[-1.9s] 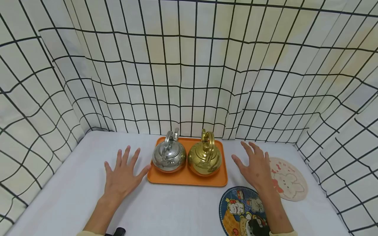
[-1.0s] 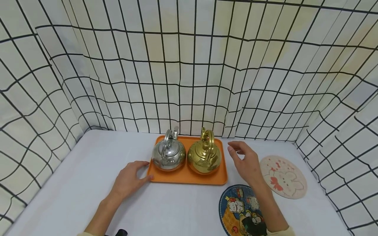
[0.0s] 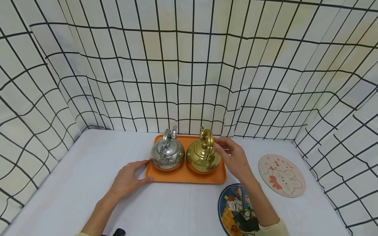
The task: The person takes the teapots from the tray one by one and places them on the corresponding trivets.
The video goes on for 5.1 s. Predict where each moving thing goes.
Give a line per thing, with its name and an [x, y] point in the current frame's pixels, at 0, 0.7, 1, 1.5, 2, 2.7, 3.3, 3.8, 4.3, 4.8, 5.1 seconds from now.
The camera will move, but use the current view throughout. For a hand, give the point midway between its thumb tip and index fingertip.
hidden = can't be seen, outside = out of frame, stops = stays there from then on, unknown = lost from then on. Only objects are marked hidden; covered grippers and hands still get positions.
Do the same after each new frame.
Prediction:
gold teapot: [203, 155] [203, 155] [203, 155] [203, 155] [204, 156] [205, 153] [209, 152] [212, 152] [216, 152] [222, 151] [226, 150]
right hand: [206, 143] [201, 144] [201, 145] [201, 145] [200, 145] [201, 143] [207, 142] [211, 142] [216, 142] [223, 141] [227, 140]

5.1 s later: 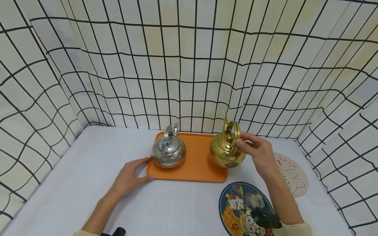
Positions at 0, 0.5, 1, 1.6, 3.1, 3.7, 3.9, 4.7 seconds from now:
gold teapot: [228, 149] [232, 149] [236, 149] [242, 148] [255, 149] [264, 153] [267, 152] [279, 157]
right hand: [229, 138] [233, 137] [237, 137] [243, 137] [258, 137] [268, 139] [272, 140] [286, 143]

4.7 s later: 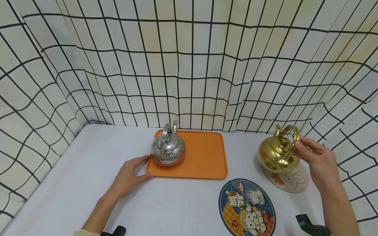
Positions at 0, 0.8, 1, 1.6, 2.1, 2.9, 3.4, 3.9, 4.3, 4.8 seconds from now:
gold teapot: [279, 153] [287, 159] [289, 161] [289, 164] stops
right hand: [287, 139] [297, 143] [298, 145] [301, 147] [303, 148] [304, 150] [307, 152] [305, 151] [313, 141] [297, 135]

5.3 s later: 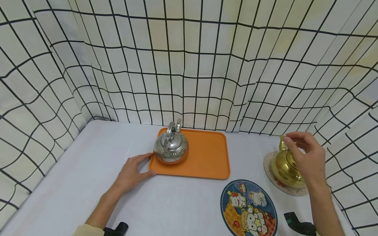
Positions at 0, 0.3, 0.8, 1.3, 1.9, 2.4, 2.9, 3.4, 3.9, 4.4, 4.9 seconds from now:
right hand: [279, 137] [265, 138] [250, 137] [243, 136] [234, 137] [225, 138] [217, 139] [208, 139] [203, 141] [197, 141] [195, 140]

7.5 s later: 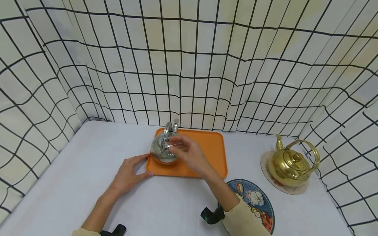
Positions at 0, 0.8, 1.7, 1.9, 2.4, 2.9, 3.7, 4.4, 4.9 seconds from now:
silver teapot: [167, 146] [167, 146] [167, 146] [168, 146] [170, 146] [178, 145] [195, 147] [210, 150] [221, 155]
right hand: [163, 144] [157, 143] [157, 137] [160, 137] [163, 137] [170, 135] [189, 135] [205, 138] [217, 143]

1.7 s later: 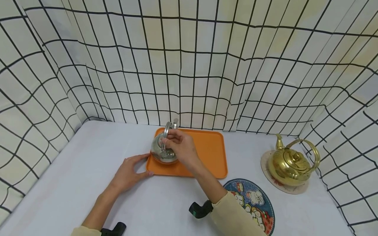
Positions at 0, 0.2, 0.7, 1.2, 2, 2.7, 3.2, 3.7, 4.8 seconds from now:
silver teapot: [167, 146] [168, 146] [170, 146] [178, 145] [195, 146] [210, 150] [221, 155] [229, 161] [240, 171]
right hand: [156, 137] [159, 137] [163, 137] [170, 135] [189, 135] [205, 138] [217, 143] [227, 149] [241, 161]

